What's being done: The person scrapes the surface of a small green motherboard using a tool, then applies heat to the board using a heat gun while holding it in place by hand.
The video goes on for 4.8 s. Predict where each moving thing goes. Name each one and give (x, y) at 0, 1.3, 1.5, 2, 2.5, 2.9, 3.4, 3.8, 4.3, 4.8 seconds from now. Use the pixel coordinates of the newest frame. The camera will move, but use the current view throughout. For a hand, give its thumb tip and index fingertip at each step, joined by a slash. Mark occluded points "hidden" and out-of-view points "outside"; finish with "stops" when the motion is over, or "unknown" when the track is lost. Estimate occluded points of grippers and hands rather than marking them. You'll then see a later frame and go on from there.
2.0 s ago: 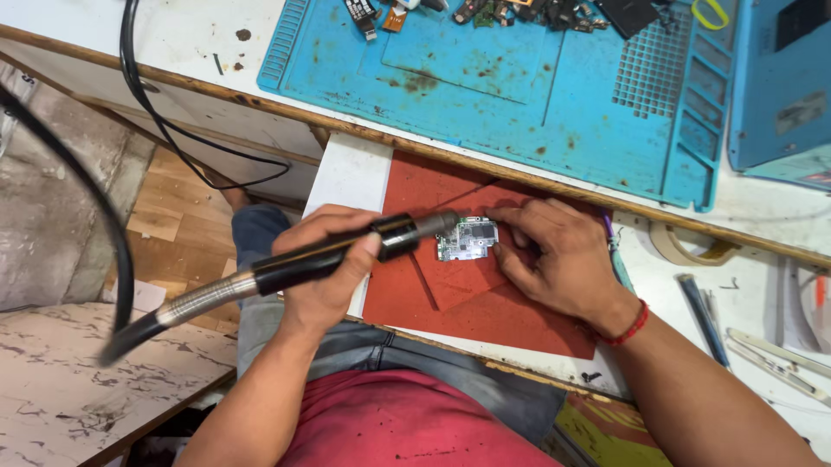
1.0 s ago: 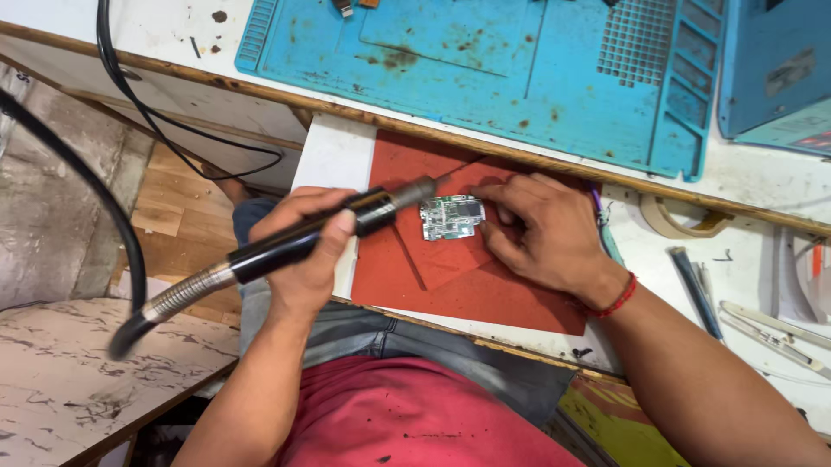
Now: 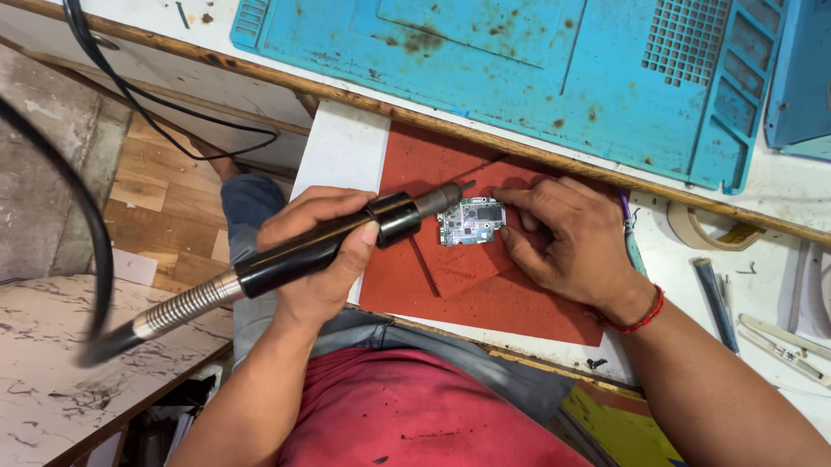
black heat gun with metal nozzle: (325, 245) (329, 252) (322, 244) (323, 246) (327, 249) (328, 254) (319, 247) (335, 264) (326, 251) (325, 243)
left hand: (372, 226)/(363, 200) (381, 243)/(376, 216) (373, 224)/(367, 199) (373, 229)/(368, 208) (376, 234)/(370, 211) (379, 238)/(373, 212) (371, 224)/(360, 201) (386, 258)/(378, 223) (376, 238)/(365, 213) (371, 228)/(365, 207)

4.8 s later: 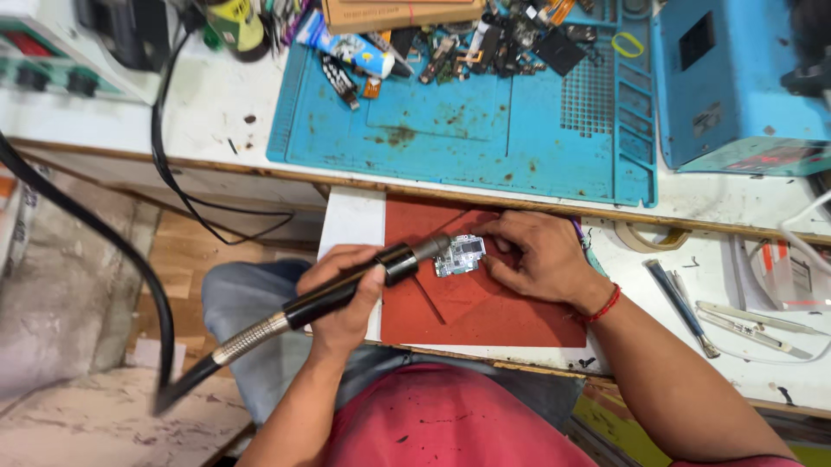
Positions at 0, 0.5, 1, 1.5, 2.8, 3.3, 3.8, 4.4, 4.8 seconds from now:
black heat gun with metal nozzle: (348, 285) (357, 294) (357, 296) (350, 288) (363, 298) (348, 291) (346, 287) (353, 291) (354, 297)
left hand: (381, 268)/(373, 253) (389, 285)/(385, 267) (394, 287)/(386, 266) (386, 274)/(381, 259) (397, 292)/(391, 269) (380, 275)/(376, 261) (377, 272)/(373, 255) (386, 279)/(380, 263) (389, 287)/(382, 266)

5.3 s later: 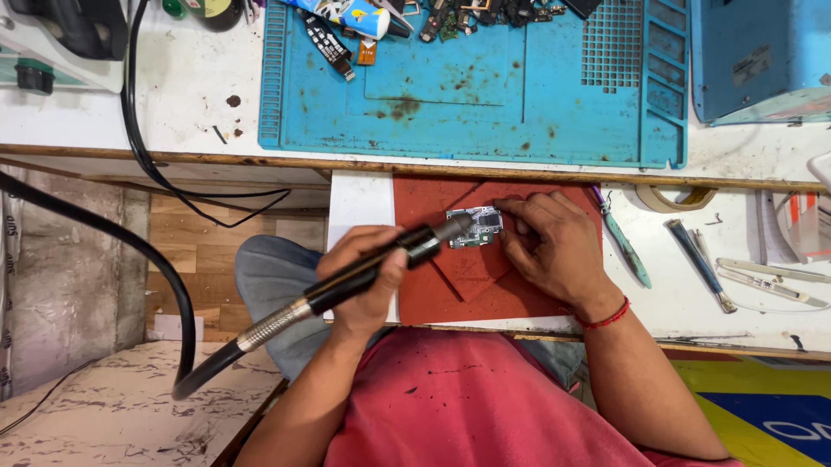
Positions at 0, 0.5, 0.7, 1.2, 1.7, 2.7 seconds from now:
black heat gun with metal nozzle: (369, 271) (373, 272) (370, 270) (375, 276) (372, 269) (59, 8)
left hand: (403, 257)/(396, 236) (405, 258)/(398, 237) (402, 254)/(393, 232) (409, 264)/(401, 239) (405, 255)/(395, 233) (39, 110)/(47, 80)
right hand: (505, 233)/(498, 206) (506, 233)/(498, 206) (505, 233)/(498, 206) (506, 233)/(497, 204) (506, 238)/(508, 193) (504, 275)/(519, 232)

